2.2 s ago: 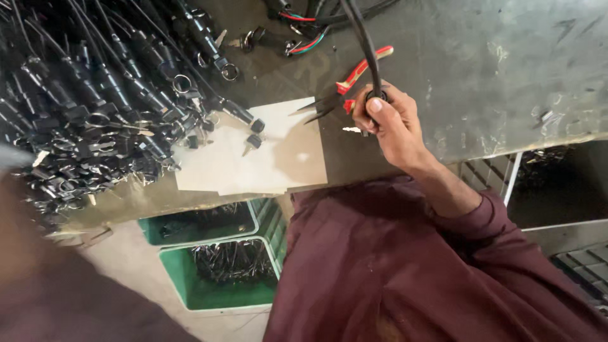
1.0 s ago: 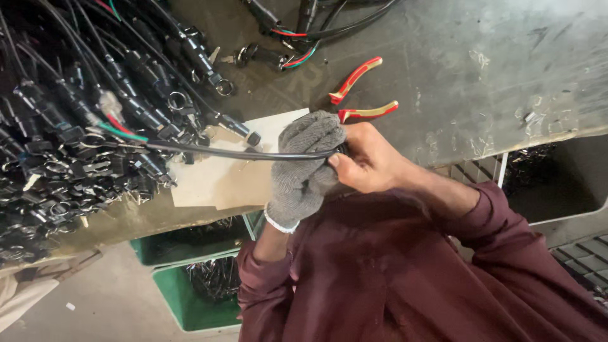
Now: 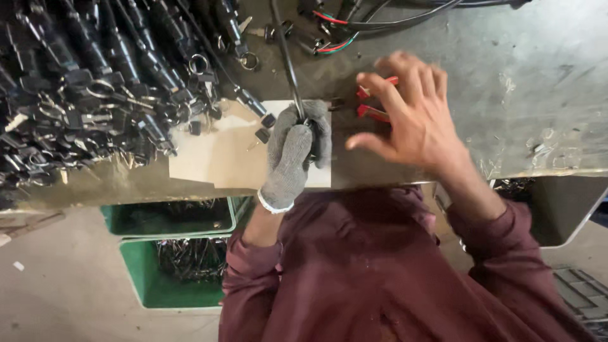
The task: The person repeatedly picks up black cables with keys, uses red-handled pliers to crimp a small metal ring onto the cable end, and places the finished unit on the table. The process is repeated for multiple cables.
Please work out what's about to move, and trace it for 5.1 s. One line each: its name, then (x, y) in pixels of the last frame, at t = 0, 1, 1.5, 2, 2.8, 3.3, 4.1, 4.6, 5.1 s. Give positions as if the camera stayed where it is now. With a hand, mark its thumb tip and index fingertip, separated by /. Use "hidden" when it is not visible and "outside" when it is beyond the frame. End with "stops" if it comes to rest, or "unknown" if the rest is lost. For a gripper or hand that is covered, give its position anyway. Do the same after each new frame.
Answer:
red-handled needle-nose pliers: (364, 101) (371, 139) (369, 147) (364, 151) (381, 90) stops
black cable with key switch: (301, 114) (352, 138) (338, 140) (341, 137) hidden hidden hidden hidden hidden
black cable with key switch: (320, 14) (320, 14) (320, 14) (320, 14) (320, 14) (357, 130) (360, 145) (433, 221) (312, 101)
left hand: (306, 131)/(320, 112) (351, 176)/(325, 110) (343, 161)/(308, 122) (342, 163)/(316, 116) (184, 90)/(99, 65) (360, 156)/(364, 149) (294, 134)/(313, 126) (427, 227)/(434, 215) (314, 127)/(323, 111)
right hand: (349, 152)/(365, 90) (356, 141)/(366, 120) (363, 152)/(377, 135) (348, 159)/(366, 140) (375, 55)/(386, 22) (437, 63)/(463, 34) (336, 165)/(335, 146) outside/(509, 215) (356, 119)/(343, 70)

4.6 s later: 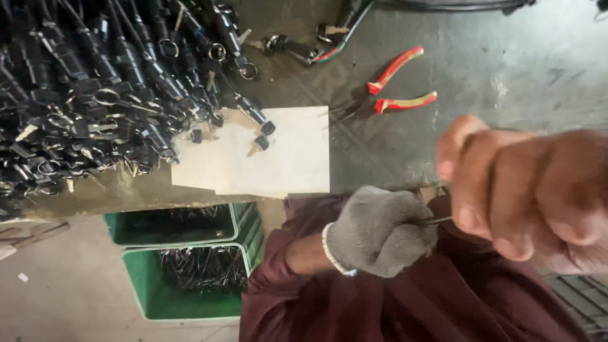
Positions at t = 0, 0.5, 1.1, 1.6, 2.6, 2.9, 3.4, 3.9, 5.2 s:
red-handled needle-nose pliers: (377, 98) (377, 98) (377, 98) (377, 98) (377, 98) (377, 98) (377, 98) (396, 97) (367, 163)
black cable with key switch: (427, 221) (311, 108) (326, 135) (325, 135) (346, 156) (348, 176) (342, 118) (327, 144) (332, 163)
left hand: (424, 229)/(430, 217) (313, 133)/(321, 118) (334, 146)/(320, 125) (337, 139)/(331, 128) (350, 166)/(358, 136) (361, 196)/(367, 173) (339, 138)/(343, 113) (313, 157)/(329, 139) (337, 175)/(308, 150)
right hand: outside/(489, 208) (352, 125)/(338, 79) (352, 142)/(344, 118) (354, 142)/(342, 115) (357, 164)/(360, 169) (370, 187)/(359, 186) (359, 147)/(358, 117) (369, 125)/(388, 93) (359, 166)/(374, 152)

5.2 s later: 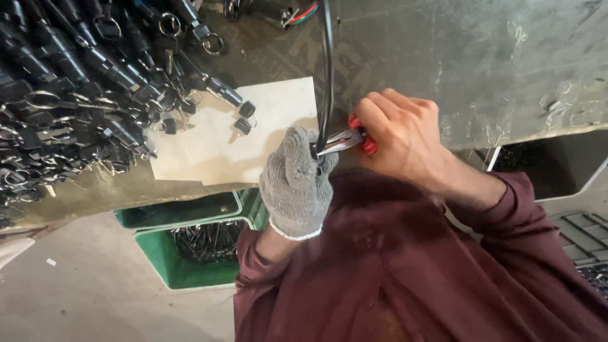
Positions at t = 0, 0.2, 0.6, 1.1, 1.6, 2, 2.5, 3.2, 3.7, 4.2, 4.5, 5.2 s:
red-handled needle-nose pliers: (361, 136) (359, 131) (362, 145) (342, 113) (350, 66) stops
black cable with key switch: (321, 141) (320, 130) (340, 166) (279, 145) hidden hidden hidden hidden hidden hidden hidden hidden
black cable with key switch: hidden hidden hidden hidden outside (373, 138) (388, 145) (450, 214) (314, 121) (318, 142) (321, 137) (327, 129)
left hand: (329, 150)/(293, 128) (320, 142)/(291, 121) (348, 206)/(338, 146) (290, 149)/(273, 120) (272, 99)/(203, 39) (349, 153)/(355, 136) (183, 135)/(191, 123) (419, 212)/(422, 194) (319, 120)/(313, 102) (337, 143)/(318, 129) (332, 144)/(308, 118) (341, 152)/(335, 111)
right hand: (354, 137)/(368, 121) (354, 140)/(364, 121) (334, 143)/(344, 125) (322, 130)/(340, 90) outside (398, 80)/(354, 76) (327, 165)/(326, 151) outside/(576, 223) (338, 134)/(332, 106) (346, 134)/(331, 110) (344, 141)/(334, 110) (341, 140)/(334, 142)

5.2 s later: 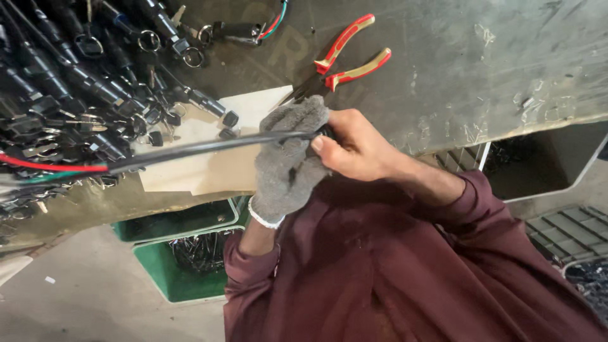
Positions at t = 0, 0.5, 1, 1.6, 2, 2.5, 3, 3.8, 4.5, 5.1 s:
red-handled needle-nose pliers: (327, 75) (327, 75) (329, 77) (339, 137) (331, 133) (344, 140) (335, 140) (336, 77) (404, 18) (404, 18)
black cable with key switch: (304, 136) (296, 133) (266, 129) (309, 158) (300, 147) (306, 143) (304, 147) hidden hidden hidden
black cable with key switch: (253, 34) (253, 34) (253, 34) (253, 34) (253, 34) (253, 34) (253, 34) (253, 34) (288, 117) (281, 76)
left hand: (323, 157)/(314, 117) (306, 144)/(311, 141) (269, 147)/(280, 129) (289, 172)/(282, 117) (322, 167)/(282, 122) (316, 154)/(277, 127) (324, 167)/(283, 119) (178, 103)/(79, 88) (307, 129)/(315, 116) (289, 101)/(298, 78)
right hand: (324, 145)/(318, 148) (314, 156)/(302, 138) (330, 109)/(337, 55) (311, 137)/(331, 119) (327, 143)/(328, 115) (338, 146)/(350, 127) (326, 148)/(335, 131) (313, 112)/(333, 48) (292, 141)/(295, 140) (318, 99)/(336, 89)

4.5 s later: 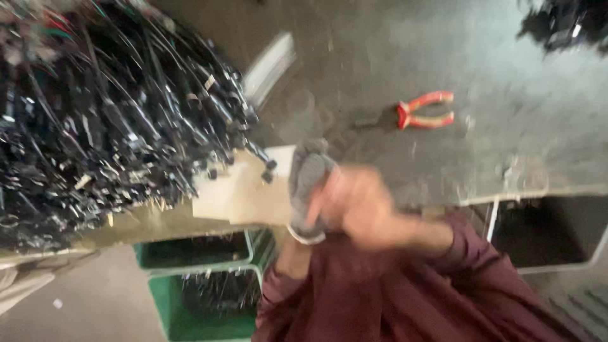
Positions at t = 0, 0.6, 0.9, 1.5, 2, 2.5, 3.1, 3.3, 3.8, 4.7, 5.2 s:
red-handled needle-nose pliers: (403, 115) (403, 115) (403, 115) (403, 115) (403, 115) (403, 115) (403, 115) (403, 115) (403, 115) (407, 103) (357, 157)
black cable with key switch: (318, 171) (319, 147) (366, 174) (353, 157) (344, 139) (333, 148) (337, 140) (334, 146) (325, 139) (335, 140) (324, 157)
left hand: (330, 181)/(337, 171) (321, 161)/(328, 146) (402, 215)/(412, 198) (355, 169)/(362, 154) (332, 152)/(323, 131) (349, 163)/(333, 140) (334, 156)/(326, 135) (339, 169)/(339, 132) (333, 152)/(342, 147) (322, 149)/(344, 135) (317, 159)/(318, 129)
right hand: (318, 188)/(320, 188) (340, 160)/(354, 154) (413, 171)/(380, 167) (515, 14)/(466, 17) (339, 149)/(354, 119) (347, 162)/(349, 133) (348, 158)/(341, 148) (345, 160)/(343, 160) (341, 165)/(333, 142) (374, 133)/(369, 118) (331, 153)/(360, 143)

